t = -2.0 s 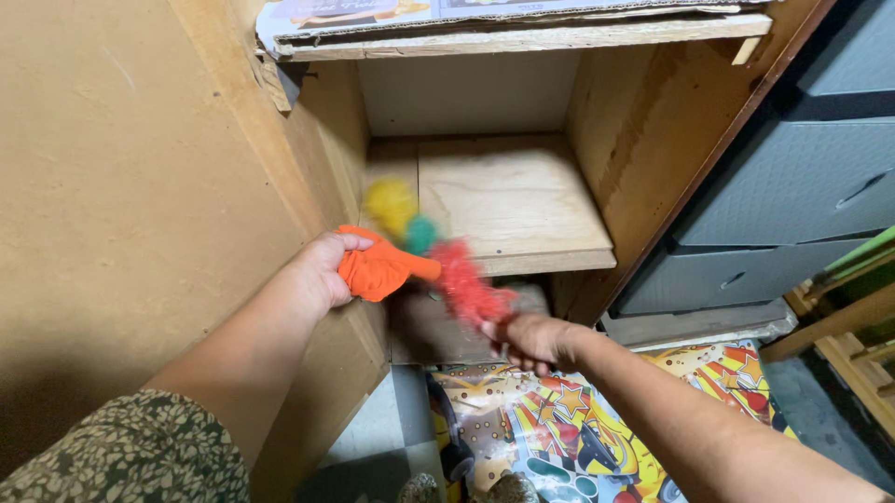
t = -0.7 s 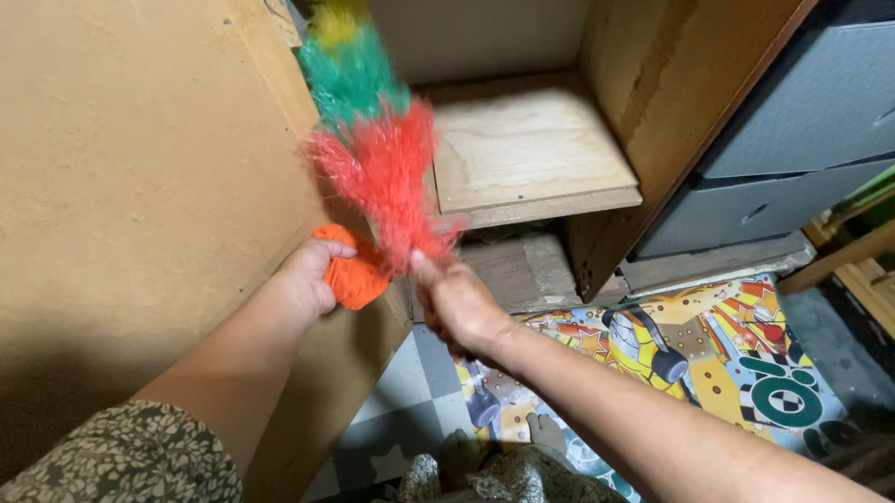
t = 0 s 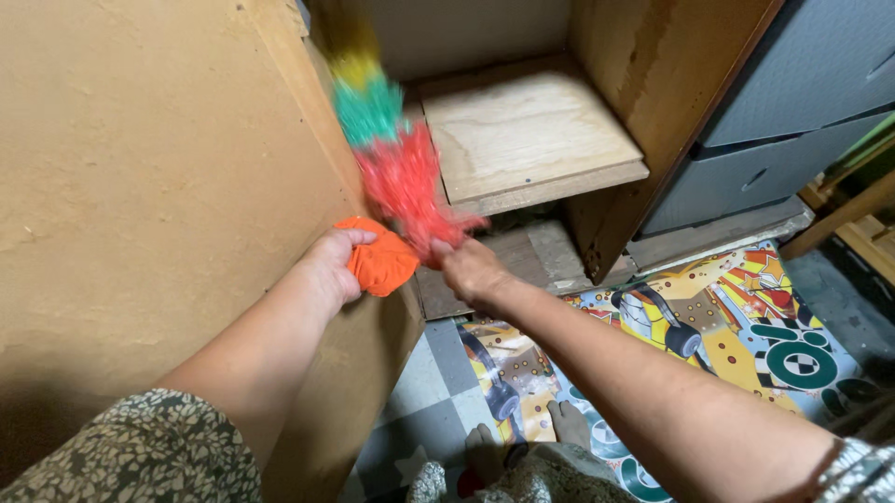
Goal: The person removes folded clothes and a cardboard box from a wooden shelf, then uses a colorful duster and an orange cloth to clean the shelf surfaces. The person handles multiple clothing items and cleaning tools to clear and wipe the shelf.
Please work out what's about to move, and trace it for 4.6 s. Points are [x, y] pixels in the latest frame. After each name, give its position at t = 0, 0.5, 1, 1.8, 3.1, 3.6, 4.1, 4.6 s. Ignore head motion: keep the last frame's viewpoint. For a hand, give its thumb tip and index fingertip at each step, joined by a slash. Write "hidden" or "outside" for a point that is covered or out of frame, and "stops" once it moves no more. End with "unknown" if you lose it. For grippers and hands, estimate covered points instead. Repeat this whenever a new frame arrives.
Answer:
colorful duster: [392, 151] [427, 164] [528, 119] [408, 98] [584, 184] [558, 254] [477, 338] [543, 227]
orange cloth: [379, 258] [390, 251] [395, 258] [408, 255] [415, 286] [414, 289] [414, 294] [408, 297]
left hand: [370, 231]/[385, 229] [368, 224]/[399, 232] [370, 227]/[398, 230] [388, 216]/[409, 218] [403, 256]/[416, 259] [398, 262]/[413, 267] [390, 269]/[401, 267] [385, 275]/[403, 273]
right hand: [423, 255]/[434, 266] [499, 208]/[499, 224] [491, 169]/[487, 198] [436, 96]/[442, 94] [627, 278]/[626, 275] [620, 353]/[620, 379] [539, 357]/[546, 362] [569, 312]/[568, 307]

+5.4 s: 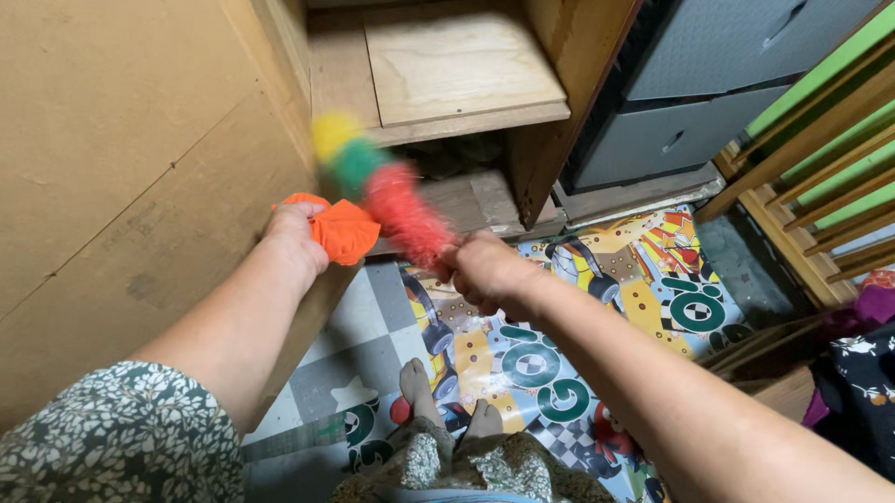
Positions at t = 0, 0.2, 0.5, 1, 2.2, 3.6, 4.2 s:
colorful duster: [383, 191] [470, 173] [489, 149] [396, 213] [578, 137] [481, 154] [574, 50]
orange cloth: [341, 231] [341, 231] [341, 232] [335, 222] [332, 214] [337, 203] [364, 172]
left hand: [320, 209]/[327, 203] [316, 207]/[326, 203] [318, 206]/[336, 204] [312, 193]/[334, 191] [296, 188]/[348, 182] [306, 176]/[357, 176] [338, 146]/[372, 152]
right hand: [441, 253]/[445, 280] [468, 235]/[463, 257] [482, 234]/[476, 252] [471, 278]/[478, 303] [534, 227]/[524, 245] [534, 230]/[538, 233] [635, 94]/[646, 103]

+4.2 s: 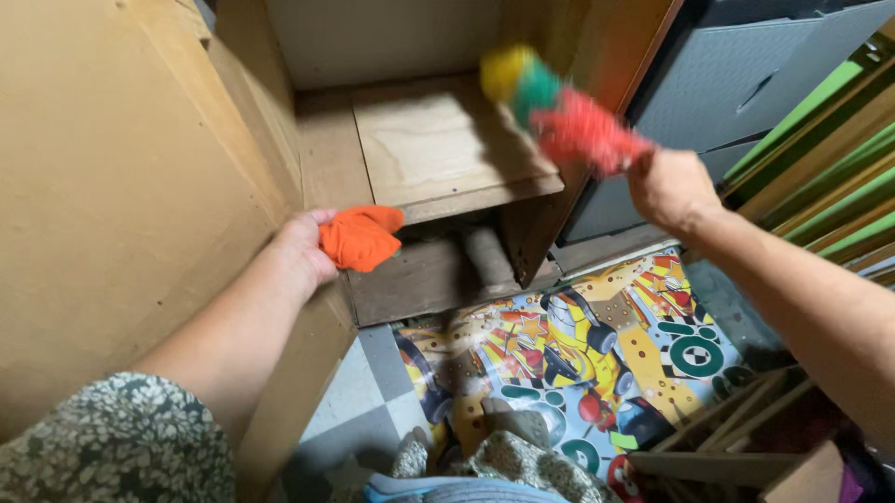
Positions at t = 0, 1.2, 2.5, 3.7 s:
colorful duster: [559, 115] [500, 72] [351, 192] [522, 118]
orange cloth: [361, 238] [364, 240] [323, 282] [331, 298]
left hand: [334, 214]/[368, 218] [341, 217]/[378, 209] [307, 265]/[329, 258] [302, 277]/[331, 276]
right hand: [623, 153]/[635, 160] [532, 123]/[550, 137] [374, 266]/[384, 272] [526, 162]/[530, 190]

